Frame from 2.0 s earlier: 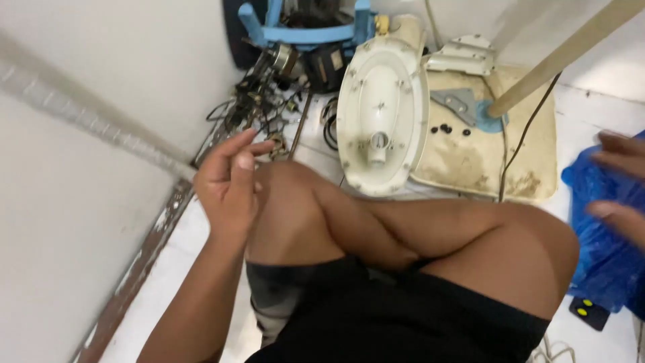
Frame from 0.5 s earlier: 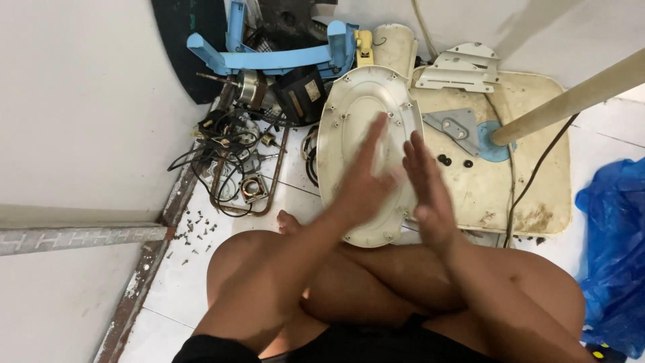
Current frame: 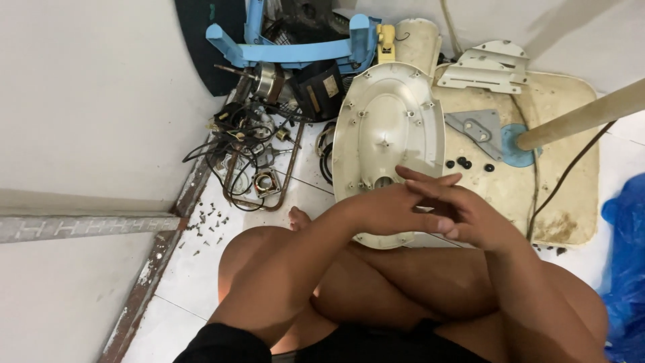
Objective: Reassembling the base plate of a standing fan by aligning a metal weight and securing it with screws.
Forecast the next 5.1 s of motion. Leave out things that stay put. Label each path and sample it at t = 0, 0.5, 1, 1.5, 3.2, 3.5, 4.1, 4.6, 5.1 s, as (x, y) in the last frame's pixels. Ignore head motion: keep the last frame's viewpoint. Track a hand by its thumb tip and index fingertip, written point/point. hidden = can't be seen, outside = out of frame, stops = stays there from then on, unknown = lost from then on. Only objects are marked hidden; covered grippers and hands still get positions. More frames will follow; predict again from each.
cream oval fan base shell: (388, 146) (388, 146) (388, 146) (388, 146) (402, 158) (393, 155) (388, 152) (388, 150) (390, 158)
white slotted plastic cover plate: (480, 77) (480, 77) (480, 77) (480, 77) (480, 77) (480, 77) (478, 79) (481, 78) (413, 81)
left hand: (458, 228)/(453, 195) (414, 161)/(407, 125) (426, 200)/(439, 136) (462, 237)/(464, 161) (393, 130)/(377, 107) (378, 128)/(365, 106) (356, 116)/(349, 95) (352, 107)/(343, 89) (352, 106)/(334, 99)
right hand: (443, 240)/(406, 180) (443, 182)/(443, 146) (383, 280)/(365, 211) (466, 212)/(399, 205) unknown

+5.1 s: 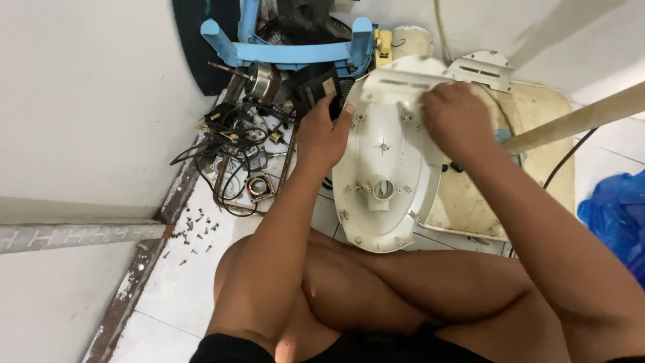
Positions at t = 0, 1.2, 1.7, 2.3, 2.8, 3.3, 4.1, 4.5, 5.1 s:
cream oval fan base shell: (386, 159) (384, 162) (390, 163) (390, 163) (390, 163) (382, 157) (386, 156) (389, 158) (401, 159)
white slotted plastic cover plate: (405, 83) (390, 91) (391, 93) (392, 92) (451, 128) (487, 84) (468, 83) (468, 97) (468, 97)
left hand: (349, 106)/(329, 99) (368, 138)/(354, 97) (363, 135)/(354, 99) (354, 114)/(356, 101) (406, 142)/(406, 128) (345, 118)/(323, 99) (346, 117)/(337, 106) (349, 122)/(341, 107) (326, 48)/(313, 44)
right hand: (429, 109)/(429, 99) (417, 132)/(423, 96) (454, 179)/(460, 153) (444, 163)/(450, 144) (456, 153)/(485, 126) (506, 117)/(510, 110) (493, 101)/(499, 95) (471, 119)/(479, 89) (441, 224)/(445, 190)

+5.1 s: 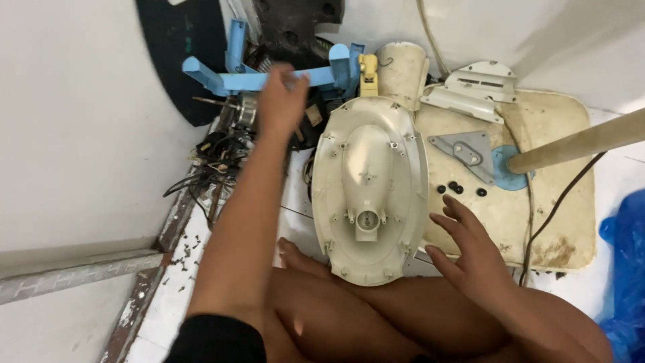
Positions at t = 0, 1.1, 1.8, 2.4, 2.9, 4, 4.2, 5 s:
black notched base weight: (294, 28) (313, 34) (315, 25) (480, 316) (479, 241) (390, 167) stops
left hand: (304, 79)/(293, 75) (288, 42)/(303, 1) (276, 32)/outside (433, 306)/(522, 281) (408, 191)/(377, 156) (378, 179)/(334, 140) (370, 177)/(332, 142) (370, 171)/(331, 136)
right hand: (429, 255)/(433, 218) (427, 242)/(424, 215) (433, 255)/(431, 228) (529, 357)/(529, 253) (590, 298)/(543, 263) (399, 201)/(447, 165) (395, 202)/(441, 167) (400, 200)/(435, 172)

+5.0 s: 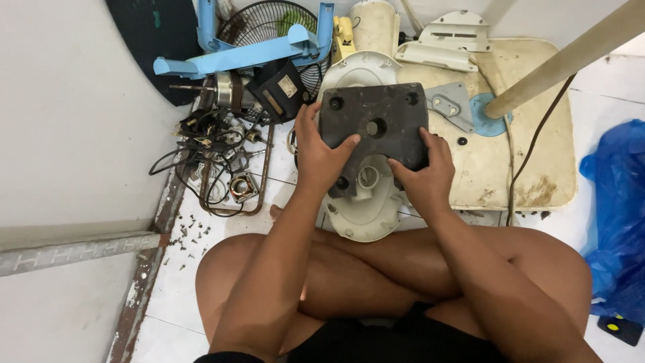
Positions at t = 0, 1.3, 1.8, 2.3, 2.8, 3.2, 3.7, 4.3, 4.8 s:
cream oval fan base shell: (364, 164) (364, 164) (364, 164) (364, 164) (364, 164) (366, 138) (359, 145) (352, 145) (355, 135)
black notched base weight: (374, 130) (372, 131) (372, 134) (364, 135) (363, 132) (354, 135) (348, 142) (346, 142) (356, 140)
left hand: (355, 132)/(315, 102) (354, 148)/(321, 120) (355, 146)/(325, 114) (341, 142)/(320, 112) (345, 137)/(307, 103) (329, 127)/(296, 115) (321, 135)/(299, 124) (315, 132)/(296, 126) (322, 123)/(298, 125)
right hand: (389, 159)/(421, 127) (391, 161)/(425, 144) (385, 166)/(414, 152) (373, 168)/(399, 151) (369, 165)/(394, 143) (375, 164)/(387, 143) (391, 157)/(395, 143) (380, 156)/(390, 142) (389, 160)/(403, 126)

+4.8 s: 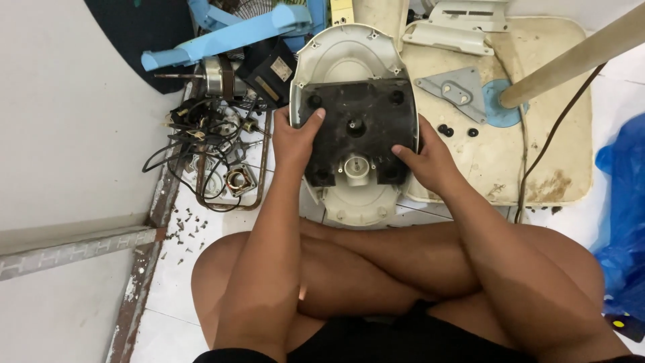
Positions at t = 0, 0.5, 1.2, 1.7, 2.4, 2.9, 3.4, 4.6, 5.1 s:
cream oval fan base shell: (355, 126) (348, 132) (343, 126) (341, 127) (349, 127) (341, 129) (339, 127) stops
left hand: (321, 110)/(296, 111) (293, 121)/(293, 126) (290, 104)/(290, 116) (284, 101)/(288, 113) (314, 102)/(297, 104) (306, 108)/(282, 101) (328, 121)/(279, 97) (339, 129)/(271, 89) (333, 135)/(273, 87)
right hand: (392, 150)/(407, 113) (394, 153)/(406, 114) (378, 142)/(399, 103) (380, 141)/(404, 100) (384, 134)/(408, 101) (378, 141)/(400, 101) (374, 144)/(399, 101) (384, 137)/(402, 102) (373, 180)/(418, 123)

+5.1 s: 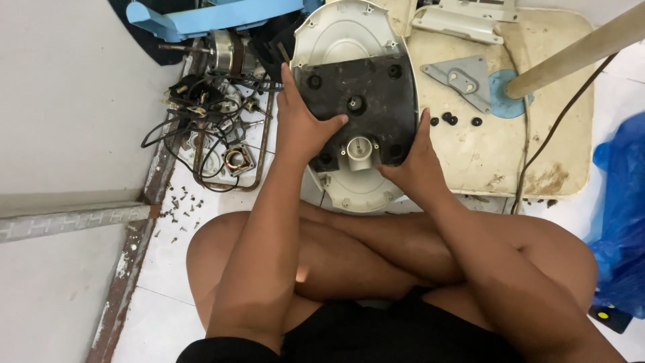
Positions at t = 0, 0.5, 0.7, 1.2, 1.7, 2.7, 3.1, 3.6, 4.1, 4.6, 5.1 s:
left hand: (341, 121)/(282, 66) (341, 121)/(283, 66) (345, 123)/(288, 64) (330, 123)/(283, 64) (342, 133)/(279, 72) (342, 141)/(286, 87) (345, 141)/(285, 87) (343, 138)/(287, 86) (342, 138)/(284, 87) (331, 118)/(278, 95) (328, 109)/(284, 102)
right hand: (380, 170)/(430, 112) (377, 166)/(431, 113) (382, 158)/(429, 110) (386, 163)/(427, 109) (380, 168)/(426, 108) (382, 162)/(425, 103) (384, 161)/(425, 104) (385, 165)/(426, 105) (376, 163)/(422, 101) (385, 143)/(423, 106) (394, 135)/(409, 104)

